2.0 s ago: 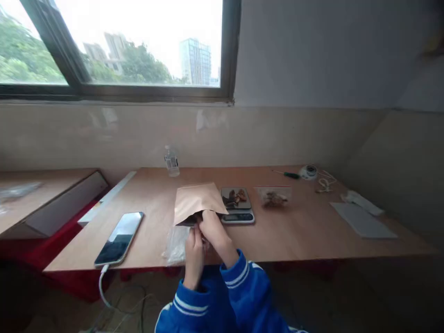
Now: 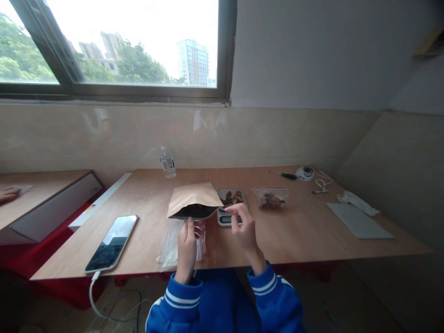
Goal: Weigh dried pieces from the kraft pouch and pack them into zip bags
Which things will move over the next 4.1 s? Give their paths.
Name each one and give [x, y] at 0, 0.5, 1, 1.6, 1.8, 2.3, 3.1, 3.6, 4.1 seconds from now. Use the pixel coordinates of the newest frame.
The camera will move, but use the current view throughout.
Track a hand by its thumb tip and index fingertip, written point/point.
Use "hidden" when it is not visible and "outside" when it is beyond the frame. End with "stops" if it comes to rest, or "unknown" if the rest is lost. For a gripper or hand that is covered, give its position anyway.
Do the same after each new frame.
kraft paper pouch with red label: [194, 201] [194, 204] [193, 203] [196, 204] [196, 204] [196, 203] [190, 184] stops
left hand: [192, 217]/[200, 226] [191, 227]/[198, 233] [191, 228]/[197, 235] [195, 227]/[200, 240] [195, 228]/[200, 238] [197, 230]/[200, 231] [178, 179]/[185, 182] [195, 202]/[199, 206] [202, 221]/[204, 225]
right hand: [235, 213]/[224, 211] [193, 224]/[190, 230] [188, 224]/[188, 228] [191, 219]/[188, 222] [196, 222]/[190, 228] [191, 229]/[188, 225] [222, 192]/[222, 194] [237, 192]/[231, 193] [266, 210]/[256, 216]

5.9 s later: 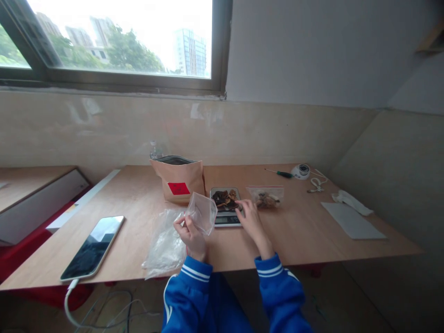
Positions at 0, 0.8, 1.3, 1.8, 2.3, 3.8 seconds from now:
bunch of brown dried pieces: [223, 200] [223, 200] [218, 197] [218, 197] [210, 193] [198, 221]
left hand: [186, 218]/[190, 218] [193, 219]/[198, 224] [192, 220]/[197, 224] [193, 220]/[197, 223] [193, 220]/[198, 223] [189, 223]/[193, 225]
right hand: [238, 209]/[236, 203] [220, 201]/[219, 202] [221, 206]/[216, 199] [222, 201]/[219, 199] [221, 192]/[216, 189] [217, 196]/[212, 193]

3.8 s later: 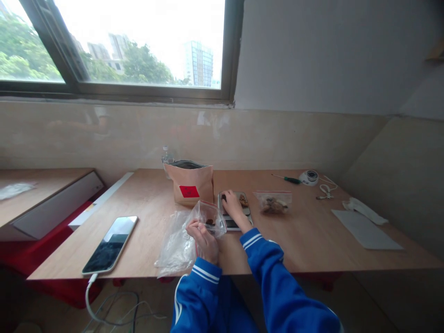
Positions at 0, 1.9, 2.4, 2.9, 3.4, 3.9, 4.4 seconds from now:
clear zip bag: [209, 220] [207, 221] [227, 231] [247, 239] [240, 240] stops
bunch of brown dried pieces: [210, 222] [209, 223] [228, 237] [247, 246] [238, 245] stops
left hand: [199, 225]/[202, 227] [193, 225]/[195, 225] [208, 232]/[210, 227] [229, 229]/[230, 229] [221, 225]/[220, 224] [219, 226]/[218, 225] [222, 228]/[222, 225]
right hand: [225, 200]/[219, 197] [222, 226]/[223, 213] [246, 223]/[240, 221] [274, 228]/[268, 224] [267, 230]/[262, 228] stops

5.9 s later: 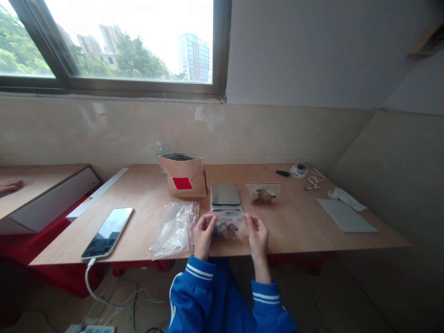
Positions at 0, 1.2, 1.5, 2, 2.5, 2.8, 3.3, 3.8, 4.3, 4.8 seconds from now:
left hand: [216, 217]/[216, 216] [215, 218]/[215, 219] [215, 218]/[215, 219] [215, 219]/[215, 218] [217, 220]/[216, 218] [219, 221]/[220, 219] [220, 221]/[220, 219] [222, 222]/[223, 220] stops
right hand: [247, 216]/[246, 215] [242, 218]/[241, 217] [240, 219]/[238, 217] [238, 219]/[237, 217] [238, 218]/[238, 217] [236, 220]/[236, 218] [234, 220]/[232, 220] [229, 221]/[229, 221] [228, 220]/[227, 221] [236, 217]/[231, 218]

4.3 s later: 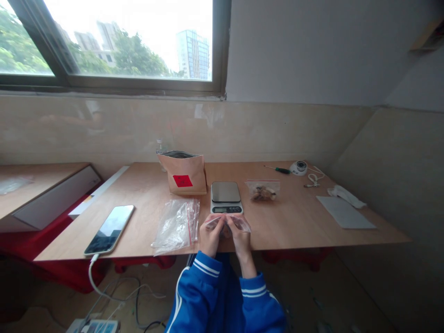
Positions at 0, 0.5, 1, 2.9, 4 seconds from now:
kraft paper pouch with red label: [185, 174] [185, 174] [185, 174] [186, 194] [182, 190]
clear zip bag: [225, 228] [227, 228] [273, 203] stops
bunch of brown dried pieces: [225, 232] [226, 232] [268, 206] stops
left hand: [224, 218]/[225, 216] [221, 215]/[226, 215] [200, 208]/[200, 220] [176, 202]/[177, 198] [169, 187]/[170, 186]
right hand: [228, 217]/[227, 218] [236, 214]/[232, 215] [280, 190]/[301, 189] unknown

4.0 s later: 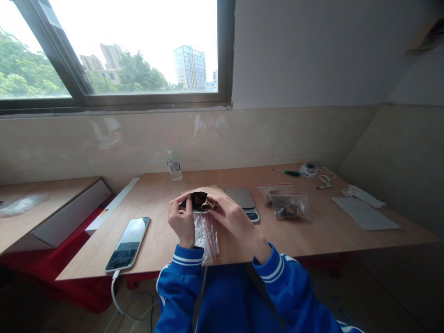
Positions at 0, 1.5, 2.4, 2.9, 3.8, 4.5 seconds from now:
few dark curled dried pieces: [209, 203] [232, 193] stops
pale rounded dried piece: hidden hidden hidden hidden [240, 204] [233, 197]
left hand: [189, 197]/[188, 196] [191, 208]/[189, 207] [193, 211]/[192, 209] stops
right hand: [213, 209]/[208, 196] [227, 217]/[217, 218] unknown

